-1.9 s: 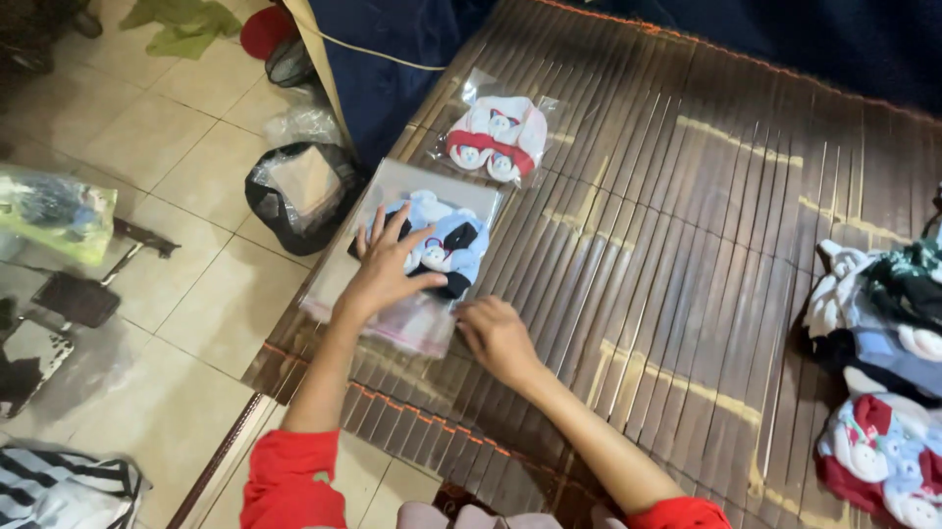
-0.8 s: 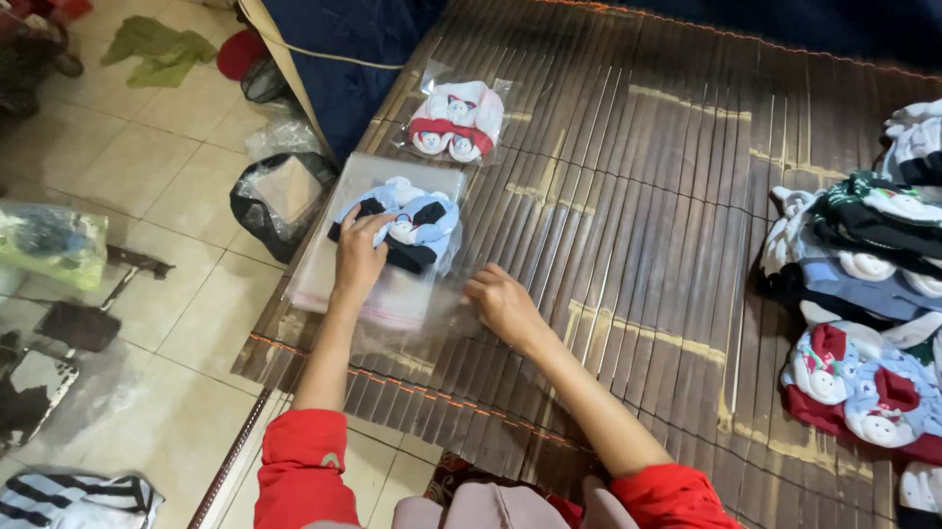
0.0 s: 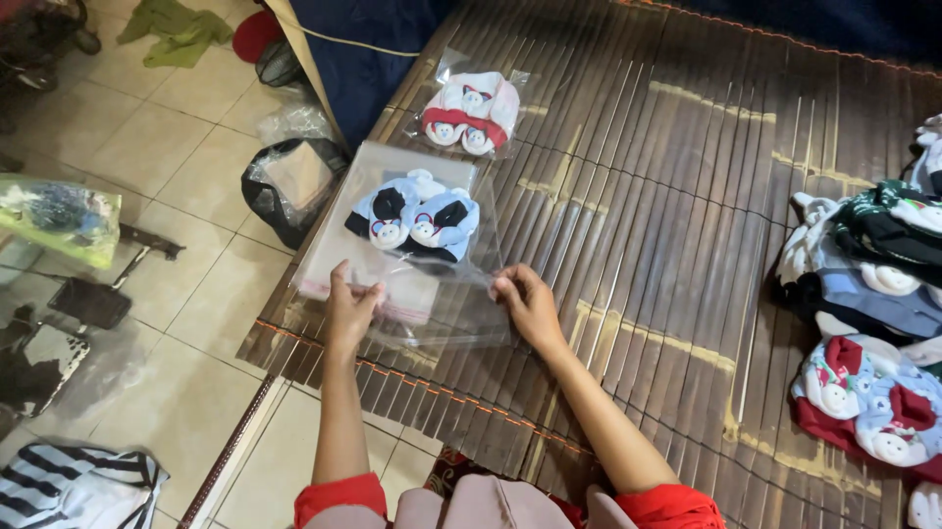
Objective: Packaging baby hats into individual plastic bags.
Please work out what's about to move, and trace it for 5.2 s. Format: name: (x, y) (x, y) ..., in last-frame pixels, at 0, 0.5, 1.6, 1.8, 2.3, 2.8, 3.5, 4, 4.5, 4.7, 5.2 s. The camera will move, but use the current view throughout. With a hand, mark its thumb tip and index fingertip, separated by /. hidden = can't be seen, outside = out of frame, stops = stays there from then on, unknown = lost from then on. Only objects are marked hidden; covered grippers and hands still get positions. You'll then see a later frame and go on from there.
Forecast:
blue baby hat with black brim: (415, 217) (439, 231) (492, 265) (492, 265) (492, 265) (492, 265) (486, 263) (571, 274) (603, 281) (612, 288) (638, 322)
blue bootie with black cuff: (439, 222) (466, 233) (523, 271) (523, 271) (523, 271) (523, 271) (517, 266) (604, 283) (631, 293) (640, 297) (675, 326)
blue bootie with black cuff: (390, 217) (412, 235) (469, 265) (469, 265) (469, 265) (469, 265) (462, 263) (546, 276) (571, 279) (578, 293) (620, 354)
clear plastic bag: (437, 279) (441, 291) (514, 329) (514, 329) (514, 329) (514, 329) (515, 317) (589, 334) (623, 347) stops
bagged pink and red baby hat set: (471, 112) (471, 112) (471, 112) (471, 112) (460, 106) (417, 182) (417, 195) stops
left hand: (381, 285)/(350, 264) (356, 259)/(372, 261) (416, 151)/(408, 145) (423, 114)/(399, 122) (426, 110)/(417, 102) (381, 199)/(351, 183) (368, 240)/(318, 200) (367, 244)/(331, 201) (572, 262)/(545, 239) (579, 277)/(561, 257) (616, 352)/(632, 322)
right hand: (496, 283)/(495, 286) (520, 295)/(519, 290) (541, 223)/(555, 210) (526, 150)/(540, 148) (496, 119)/(510, 111) (481, 193)/(491, 183) (556, 286)/(561, 278) (647, 296)/(656, 296) (642, 303)/(673, 293) (657, 306)/(687, 287) (675, 355)/(667, 323)

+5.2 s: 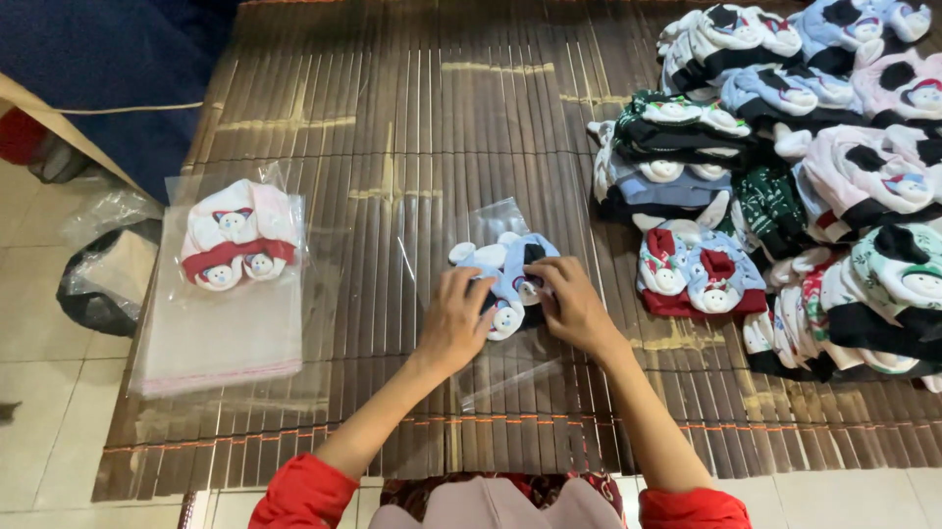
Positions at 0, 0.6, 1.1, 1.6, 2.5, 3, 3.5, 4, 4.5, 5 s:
blue bootie with black cuff: (534, 269) (575, 253) (577, 280) (544, 301) (552, 309) (558, 313) (558, 313) (558, 313) (550, 317) (557, 312)
blue bootie with black cuff: (499, 310) hidden hidden hidden (505, 318) (538, 282) (504, 306) hidden hidden hidden
left hand: (493, 310)/(495, 279) (520, 314)/(520, 292) (531, 288)/(526, 282) (544, 270)/(537, 269) (495, 330)/(500, 275) (501, 324)/(478, 318) (479, 313)/(493, 305) (489, 323)/(518, 309) (517, 328)/(529, 321) (545, 307)/(546, 297)
right hand: (542, 294)/(525, 269) (591, 267)/(601, 248) (573, 321)/(576, 301) (535, 318)/(528, 308) (528, 327)/(506, 305) (561, 295)/(559, 285) (505, 333)/(490, 309) (492, 336)/(497, 326) (560, 317)/(554, 314) (568, 302)/(568, 297)

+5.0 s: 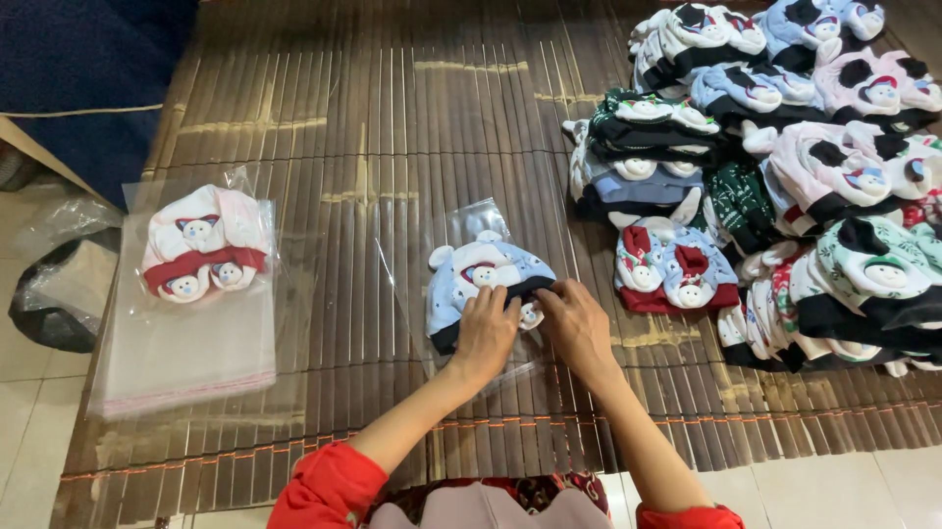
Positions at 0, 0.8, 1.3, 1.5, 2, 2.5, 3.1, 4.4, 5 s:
blue bootie with black cuff: (528, 313) (531, 317) (525, 316) (526, 316) (533, 307) (532, 306) (532, 310) (517, 331) hidden
blue bootie with black cuff: hidden hidden (497, 318) (477, 332) (472, 333) (472, 335) (479, 336) (480, 341) hidden
left hand: (517, 308)/(518, 298) (520, 309)/(522, 316) (510, 312)/(513, 295) (474, 319)/(476, 313) (450, 326)/(456, 325) (456, 327)/(453, 323) (463, 331)/(468, 333) (472, 329)/(436, 276) (473, 377)/(459, 358)
right hand: (539, 302)/(539, 297) (542, 308)/(541, 307) (539, 306)/(539, 299) (548, 304)/(540, 295) (486, 322)/(484, 323) (481, 325)/(485, 319) (493, 324)/(488, 332) (516, 304)/(532, 269) (493, 328)/(492, 299)

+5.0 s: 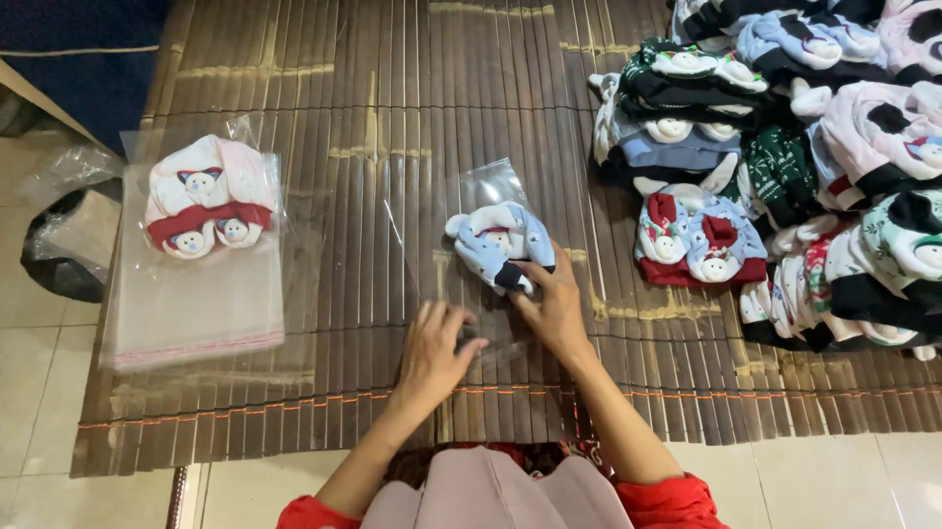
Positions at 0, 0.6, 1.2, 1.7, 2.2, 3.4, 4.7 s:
blue baby hat with black brim: (502, 247) (509, 244) (511, 243) (513, 243) (536, 350) (518, 304) (479, 302)
blue bootie with black cuff: hidden hidden hidden hidden hidden (519, 360) (485, 373)
clear plastic bag: (468, 270) (470, 268) (470, 266) (475, 266) (470, 258) (466, 277) (441, 278)
left hand: (486, 342)/(472, 322) (482, 347)/(468, 338) (479, 336)/(469, 336) (483, 338)/(490, 328) (477, 347)/(491, 297) (490, 365)/(519, 321) (567, 294)/(556, 296)
right hand: (509, 293)/(509, 263) (512, 281)/(518, 261) (513, 283)/(520, 261) (515, 281)/(523, 261) (558, 404)/(557, 368) (514, 377)/(535, 327) (498, 362)/(484, 357)

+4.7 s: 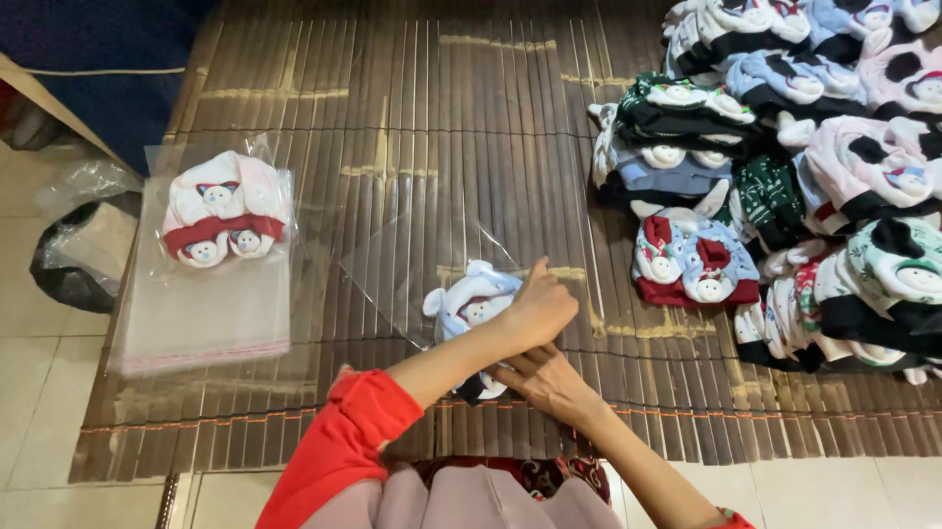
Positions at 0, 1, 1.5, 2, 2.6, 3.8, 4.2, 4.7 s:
blue baby hat with black brim: (483, 314) (490, 287) (489, 255) (481, 236) (481, 233) (480, 241) (481, 234) (483, 254)
blue bootie with black cuff: hidden hidden (528, 292) (523, 269) (514, 272) (513, 276) (513, 265) (511, 298)
blue bootie with black cuff: (487, 385) (481, 341) (468, 304) (462, 285) (469, 282) (460, 282) (457, 269) (461, 299)
clear plastic bag: (445, 291) (483, 271) (483, 264) (481, 260) (484, 262) (482, 250) (483, 246) (487, 263)
left hand: (568, 309)/(558, 311) (536, 420)/(509, 363) (547, 427)/(517, 366) (545, 426)/(520, 363) (449, 281)/(410, 254) (435, 319)/(384, 251) (418, 276)/(427, 268) (412, 302)/(404, 290)
right hand: (500, 374)/(487, 369) (504, 342)/(483, 313) (486, 311)/(473, 277) (481, 292)/(471, 256) (538, 252)/(558, 245) (548, 299)/(551, 268) (552, 260)/(554, 280) (557, 293)/(563, 288)

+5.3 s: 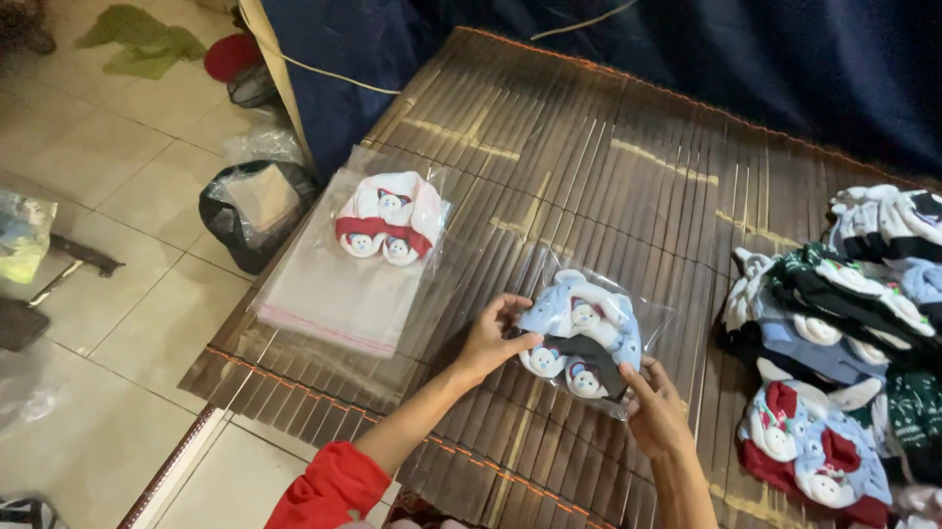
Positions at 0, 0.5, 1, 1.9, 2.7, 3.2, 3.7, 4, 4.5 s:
blue baby hat with black brim: (583, 328) (490, 136) (438, 124) (453, 121) stops
blue bootie with black cuff: (586, 381) (494, 178) (445, 154) (455, 151) stops
blue bootie with black cuff: (543, 360) (454, 167) (410, 143) (422, 137) stops
clear plastic bag: (584, 335) (492, 141) (437, 129) (450, 126) stops
blue baby hat with red brim: (812, 447) (812, 447) (812, 447) (795, 437) (645, 379) (586, 362) (575, 359) (575, 359) (585, 350)
blue bootie with red cuff: (832, 470) hidden hidden (816, 443) (688, 392) (631, 378) (683, 380) (717, 395) (633, 387)
blue bootie with red cuff: (776, 422) (776, 422) (776, 422) (755, 393) (626, 371) (579, 372) hidden hidden hidden
left hand: (535, 345)/(530, 308) (474, 315)/(457, 279) (474, 302)/(459, 269) (515, 336)/(527, 310) (618, 401)/(631, 376) (632, 399)/(634, 347) (622, 405)/(639, 388) (640, 380)/(627, 370) (669, 369)/(650, 365)
right hand: (629, 371)/(628, 356) (523, 163)/(539, 151) (462, 142)/(482, 139) (700, 396)/(740, 366) (658, 417)/(670, 385) (602, 428)/(622, 382) (700, 403)/(706, 389) (711, 410)/(729, 418) (652, 401)/(649, 398)

